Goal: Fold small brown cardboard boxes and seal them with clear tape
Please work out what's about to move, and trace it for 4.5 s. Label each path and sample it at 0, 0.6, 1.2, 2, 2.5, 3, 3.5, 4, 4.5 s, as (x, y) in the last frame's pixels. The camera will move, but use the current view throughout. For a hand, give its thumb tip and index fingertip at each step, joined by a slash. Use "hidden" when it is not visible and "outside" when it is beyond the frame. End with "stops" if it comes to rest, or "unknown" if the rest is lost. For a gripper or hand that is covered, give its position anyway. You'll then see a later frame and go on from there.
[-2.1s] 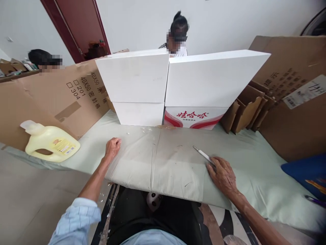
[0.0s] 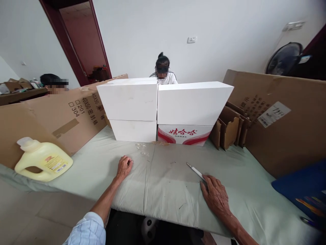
white utility knife: (197, 171) (197, 171) (131, 182) (138, 171) (142, 165) (153, 167) (178, 179) (186, 183) (186, 183)
small brown cardboard box: hidden (106, 119) (106, 119) (110, 116) (105, 123) (93, 165) (140, 174) stops
left hand: (134, 161)/(131, 160) (135, 169)/(135, 170) (110, 180)/(114, 176) (113, 116)/(111, 112) (105, 120)/(104, 121) (75, 163)/(79, 165) (119, 183)/(122, 175) (119, 186)/(131, 172) (113, 190)/(133, 172)
right hand: (202, 182)/(201, 176) (200, 178)/(198, 176) (144, 176)/(143, 178) unknown

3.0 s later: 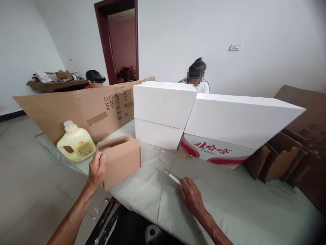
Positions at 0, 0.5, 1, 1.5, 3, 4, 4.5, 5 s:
white utility knife: (175, 179) (204, 202) (241, 220) (241, 220) hidden hidden (195, 191) (212, 180)
small brown cardboard box: (120, 161) (166, 184) (163, 182) (163, 185) (163, 186) (173, 220) (162, 189) (163, 189)
scrap of clear tape: hidden hidden hidden hidden hidden (158, 219) (153, 180) (155, 181)
left hand: (104, 154)/(106, 157) (140, 186)/(144, 179) (138, 188)/(152, 178) (131, 190)/(154, 179) (130, 184)/(138, 181) (130, 236)/(140, 170) (141, 198)/(133, 161) (142, 191)/(139, 166)
right hand: (179, 183)/(179, 185) (207, 207)/(205, 204) unknown

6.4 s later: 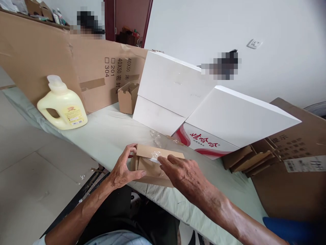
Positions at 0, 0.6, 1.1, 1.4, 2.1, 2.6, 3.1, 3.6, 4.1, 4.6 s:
white utility knife: (155, 161) (157, 161) (193, 170) (200, 180) (249, 214) stops
small brown cardboard box: (155, 167) (156, 167) (162, 170) (161, 169) (160, 169) (160, 169) (165, 173) (159, 169) (161, 170) (162, 173)
scrap of clear tape: (155, 157) (155, 158) (155, 169) (154, 167) (156, 167) (156, 166) (164, 173) (149, 152) (154, 165) (147, 147)
left hand: (144, 171)/(138, 155) (142, 171)/(137, 155) (141, 171)/(138, 154) (141, 168)/(140, 151) (150, 162)/(152, 158) (152, 162)/(155, 160) (158, 171)/(161, 178) (148, 149)/(146, 150) (153, 164)/(155, 166) (148, 145)/(145, 140)
right hand: (171, 165)/(163, 168) (175, 167)/(164, 167) (207, 172)/(199, 174) (205, 184)/(199, 180) (168, 166)/(164, 160) (167, 162)/(165, 163) (169, 160)/(166, 164) (170, 162)/(170, 148) (172, 165)/(169, 158) (174, 171)/(171, 168)

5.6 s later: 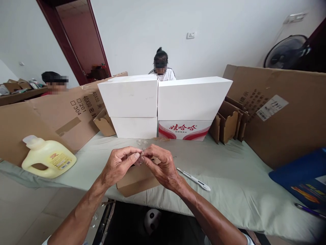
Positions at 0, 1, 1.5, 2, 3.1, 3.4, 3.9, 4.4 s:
small brown cardboard box: (138, 178) (138, 178) (138, 178) (138, 178) (142, 172) (143, 171) (142, 173) (142, 173)
scrap of clear tape: (141, 155) (149, 138) (145, 117) (143, 119) (139, 120) hidden hidden hidden
left hand: (141, 155)/(143, 155) (148, 139)/(150, 141) (140, 120)/(144, 120) (141, 120)/(143, 123) (138, 121)/(139, 123) (119, 160)/(124, 165) (132, 174)/(130, 162) (125, 178)/(122, 166)
right hand: (141, 157)/(140, 160) (149, 132)/(148, 134) (180, 144)/(175, 145) (181, 159)/(177, 160) (164, 162)/(162, 161) (165, 162)/(163, 163) (169, 179)/(170, 183) (155, 180)/(160, 172)

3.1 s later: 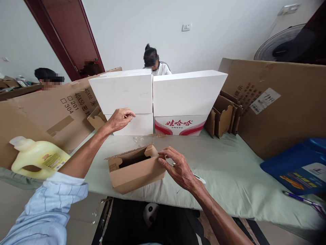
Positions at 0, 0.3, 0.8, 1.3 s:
left hand: (132, 117)/(134, 120) (113, 159)/(119, 163) (128, 172)/(126, 160) (120, 176)/(117, 164)
right hand: (160, 158)/(157, 157) (160, 159)/(159, 159) (164, 175)/(165, 179) (151, 177)/(155, 169)

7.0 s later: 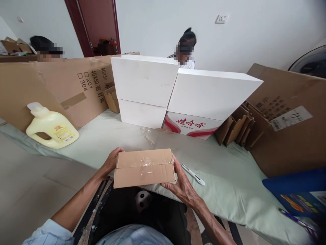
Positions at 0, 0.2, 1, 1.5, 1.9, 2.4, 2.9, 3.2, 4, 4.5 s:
white utility knife: (194, 175) (194, 175) (190, 149) (133, 161) (132, 159) (131, 159) (136, 158) (131, 158) (189, 159) (206, 179)
small brown cardboard box: (145, 168) (143, 160) (145, 163) (140, 164) (139, 164) (138, 164) (137, 163) (136, 162) (142, 159) (141, 157)
left hand: (127, 150)/(124, 155) (119, 155)/(122, 147) (122, 176)/(118, 161) (122, 177)/(120, 161) (122, 176)/(120, 161) (123, 176)/(122, 162) (123, 175)/(123, 161) (123, 174)/(123, 160) (122, 169)/(123, 151) (121, 154)/(123, 145)
right hand: (162, 182)/(170, 152) (160, 177)/(167, 152) (190, 153)/(189, 155) (142, 162)/(144, 168) (140, 160)/(145, 165) (140, 157)/(144, 163) (146, 155)/(145, 162) (147, 157)/(142, 161) (193, 162)/(190, 160) (168, 158)/(165, 150)

